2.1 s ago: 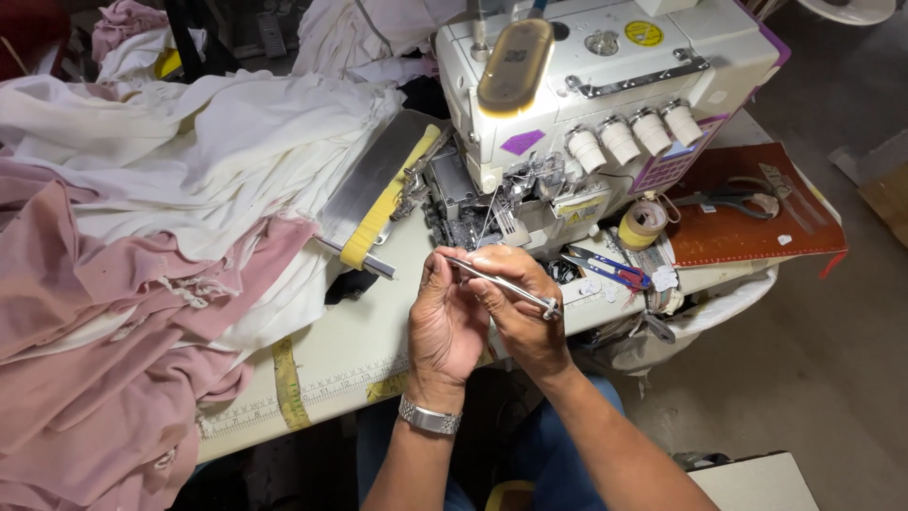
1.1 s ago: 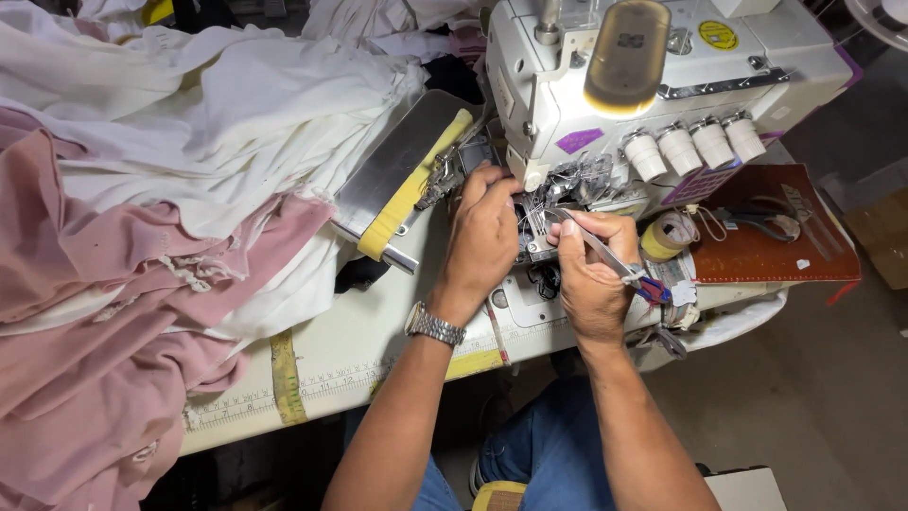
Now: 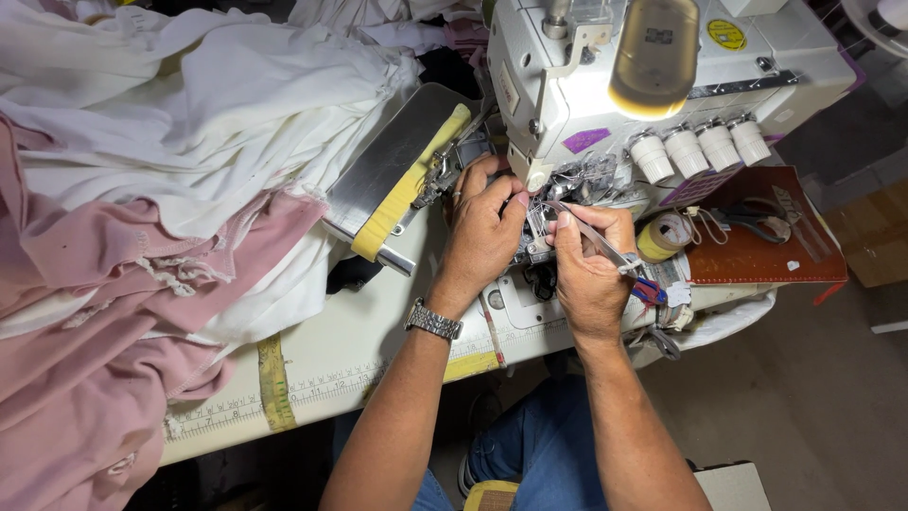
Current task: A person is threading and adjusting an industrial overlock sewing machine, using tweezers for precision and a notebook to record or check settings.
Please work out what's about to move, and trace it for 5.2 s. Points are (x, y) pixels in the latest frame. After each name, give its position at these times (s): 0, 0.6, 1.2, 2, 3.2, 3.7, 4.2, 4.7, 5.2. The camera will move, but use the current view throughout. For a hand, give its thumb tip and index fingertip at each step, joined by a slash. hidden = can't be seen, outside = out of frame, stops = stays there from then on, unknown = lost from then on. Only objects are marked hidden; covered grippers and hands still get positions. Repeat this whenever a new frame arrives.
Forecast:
metal tweezers: (593, 237) (593, 237) (595, 238) (592, 236) (605, 253) (617, 268) (665, 283) (661, 356) (648, 351)
white sewing thread: hidden hidden hidden hidden (523, 217) (545, 227) (569, 238) (571, 259) (577, 260)
left hand: (522, 196)/(521, 197) (525, 197)/(529, 198) (524, 199)/(534, 197) (534, 197)/(530, 196) (488, 215)/(499, 218) (511, 247)/(524, 240) (567, 270)/(570, 266) (560, 295)/(572, 296) (553, 286)/(557, 298)
right hand: (567, 212)/(576, 207) (569, 211)/(579, 207) (569, 213)/(579, 209) (565, 214)/(575, 209) (578, 235)/(595, 224) (585, 250)/(592, 241) (635, 269)/(642, 250) (632, 344)/(630, 326) (604, 331)/(602, 307)

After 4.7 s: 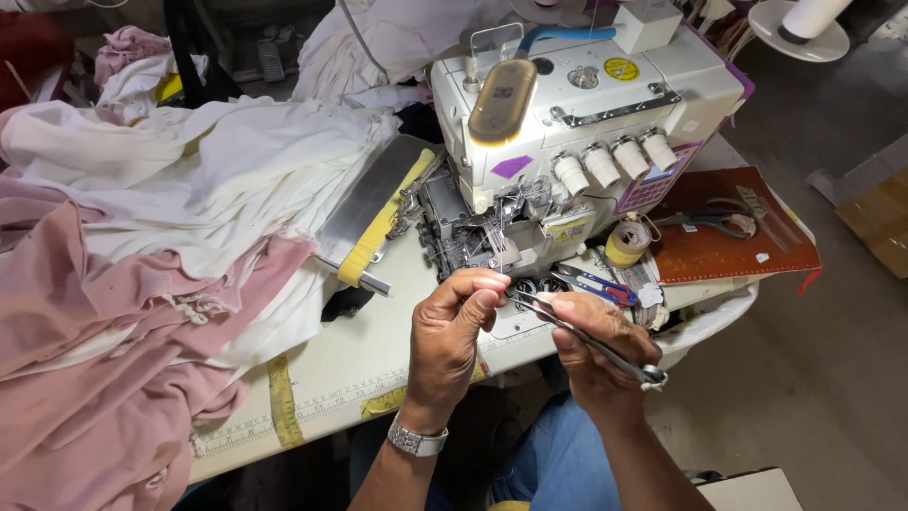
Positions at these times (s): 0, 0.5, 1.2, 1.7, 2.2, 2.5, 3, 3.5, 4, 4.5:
metal tweezers: (585, 336) (564, 331) (555, 333) (528, 339) (566, 283) (546, 248) (533, 249) (523, 247) stops
left hand: (492, 292)/(505, 292) (493, 287)/(499, 298) (493, 288)/(504, 293) (456, 278)/(480, 270) (457, 267)/(483, 253) (453, 221)/(470, 205) (470, 216)/(481, 215) (466, 216)/(477, 217) (469, 216)/(479, 213) (476, 213)/(479, 211)
right hand: (560, 329)/(558, 313) (526, 317)/(523, 297) (521, 318)/(519, 300) (499, 325)/(489, 310) (537, 269)/(529, 251) (519, 238)/(518, 222) (510, 229)/(512, 215) (502, 226)/(506, 214) stops

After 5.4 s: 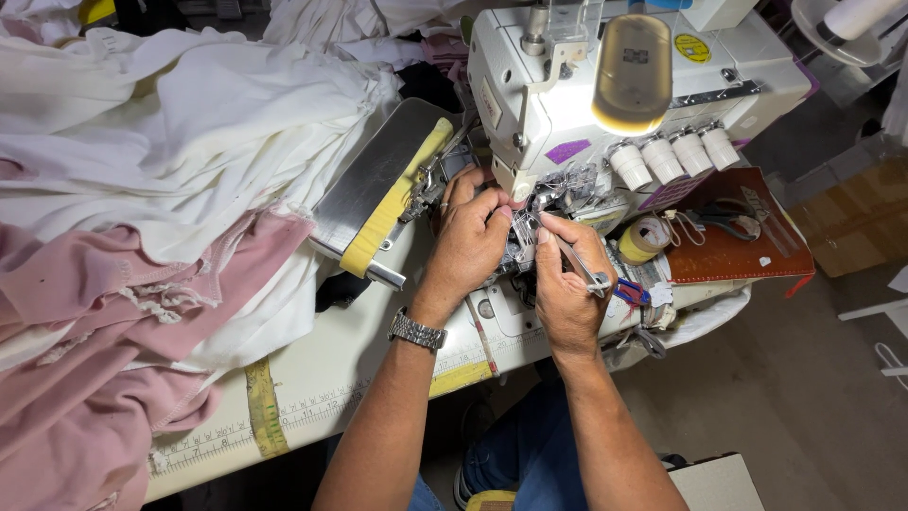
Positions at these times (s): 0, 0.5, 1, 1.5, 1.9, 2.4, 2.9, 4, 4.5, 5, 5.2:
metal tweezers: (570, 255) (569, 254) (570, 254) (571, 253) (573, 255) (601, 295) (636, 350) (596, 371) (581, 357) (602, 286) (595, 283)
left hand: (506, 210)/(514, 209) (514, 207)/(520, 203) (510, 206)/(521, 203) (510, 206)/(519, 200) (507, 209)/(517, 202) (546, 260)/(539, 250) (552, 303)/(557, 305) (523, 304)/(538, 302) (493, 277)/(519, 260) (506, 239)/(514, 234) (517, 237)/(519, 238)
right hand: (545, 228)/(548, 216) (546, 227)/(549, 214) (547, 226)/(548, 213) (546, 226)/(549, 213) (551, 230)/(554, 215) (578, 272)/(581, 259) (609, 339)/(618, 319) (560, 348)/(558, 336) (544, 337)/(542, 320) (577, 264)/(572, 249) (571, 260)/(568, 245)

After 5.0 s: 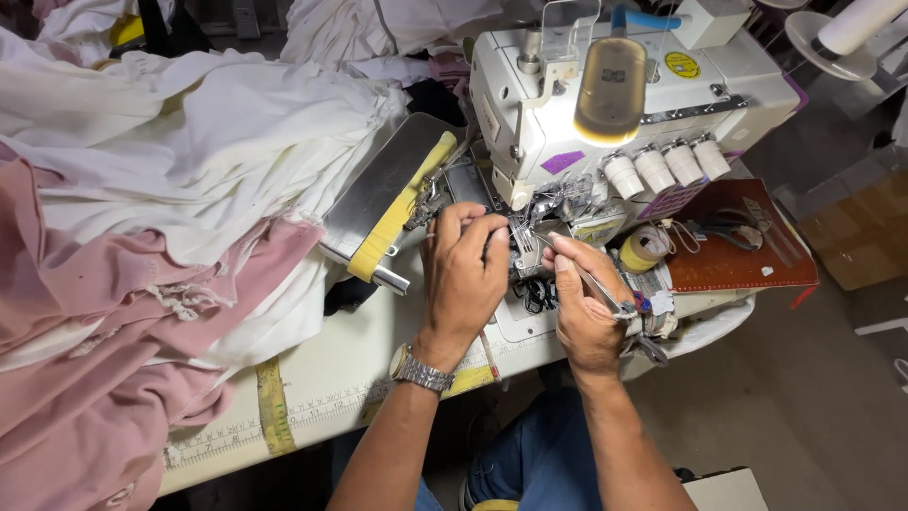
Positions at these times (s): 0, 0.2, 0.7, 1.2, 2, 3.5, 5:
metal tweezers: (586, 277) (580, 274) (567, 268) (562, 262) stops
left hand: (496, 233)/(505, 230) (508, 233)/(510, 234) (493, 221)/(513, 217) (495, 216)/(515, 214) (494, 215)/(516, 210) (507, 214)/(519, 209) (508, 221)/(516, 216)
right hand: (562, 255)/(557, 242) (557, 253)/(554, 239) (546, 244)/(546, 229) (540, 236)/(541, 222) (538, 233)/(538, 218) (546, 240)/(545, 225) (544, 234)/(542, 218)

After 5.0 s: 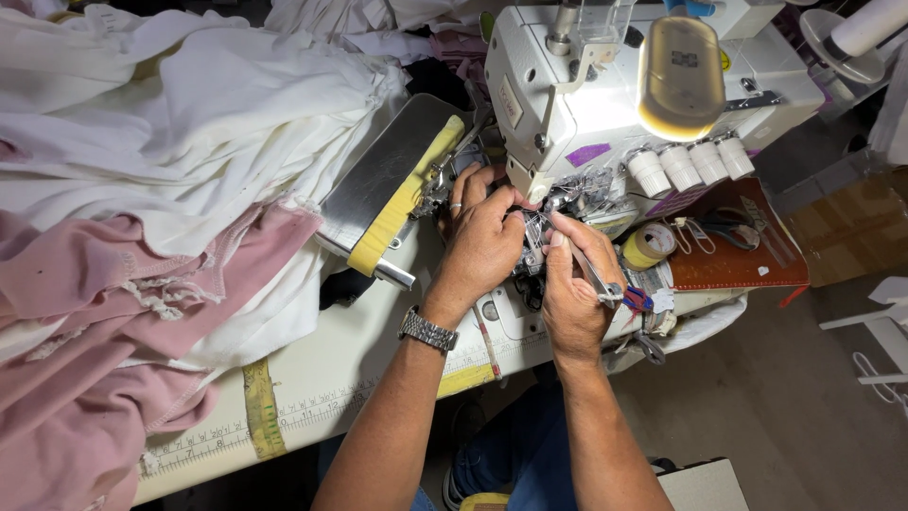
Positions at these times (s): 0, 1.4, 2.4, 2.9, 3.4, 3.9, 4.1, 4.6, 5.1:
metal tweezers: (580, 258) (580, 258) (606, 272) (633, 277) (651, 318) (615, 311) (617, 316) (631, 323) (605, 304)
blue thread snips: (637, 298) (637, 298) (637, 298) (609, 274) (621, 350) (588, 341) (597, 372) (598, 361) (568, 313)
left hand: (518, 215)/(527, 209) (520, 210)/(530, 203) (534, 250)/(530, 233) (575, 299)/(573, 302) (577, 290)/(579, 290) (584, 292)/(585, 295) (580, 292)/(580, 295) (575, 290)/(575, 296) (567, 284)/(573, 289)
right hand: (562, 230)/(561, 214) (564, 231)/(562, 215) (583, 244)/(582, 227) (640, 279)/(619, 267) (611, 316)/(602, 317) (570, 310)/(562, 322) (577, 310)/(571, 328) (595, 313)/(582, 326) (566, 314)/(560, 318)

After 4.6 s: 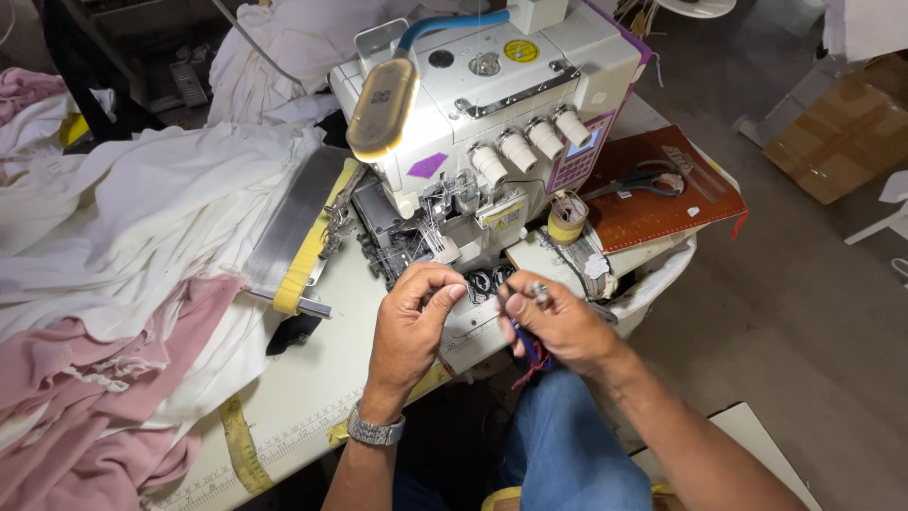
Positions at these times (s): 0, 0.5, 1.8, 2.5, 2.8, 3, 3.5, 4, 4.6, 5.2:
metal tweezers: (539, 295) (506, 285) (526, 233) (505, 309) (485, 325) (508, 309) (479, 312) (474, 310) (459, 313) (494, 271)
blue thread snips: (525, 336) (484, 302) hidden (550, 255) stops
white sewing thread: hidden hidden hidden (428, 238) (431, 238) (432, 238) (424, 237) (418, 240) (411, 243) (406, 244)
left hand: (461, 281)/(465, 286) (452, 278)/(461, 280) (450, 279)/(459, 284) (422, 265)/(432, 263) (418, 261)/(428, 258) (415, 257)/(425, 252) (416, 261)/(413, 246) (409, 269)/(405, 254) (407, 269)/(407, 257) (376, 273)/(384, 259)
right hand: (504, 295)/(499, 309) (471, 303)/(472, 307) (538, 239)/(531, 246) (482, 335)/(462, 285) (439, 336)/(438, 294) (487, 329)/(467, 291) (439, 306)/(435, 282) (444, 297)/(438, 277) (425, 299)/(420, 279) (464, 260)/(452, 241)

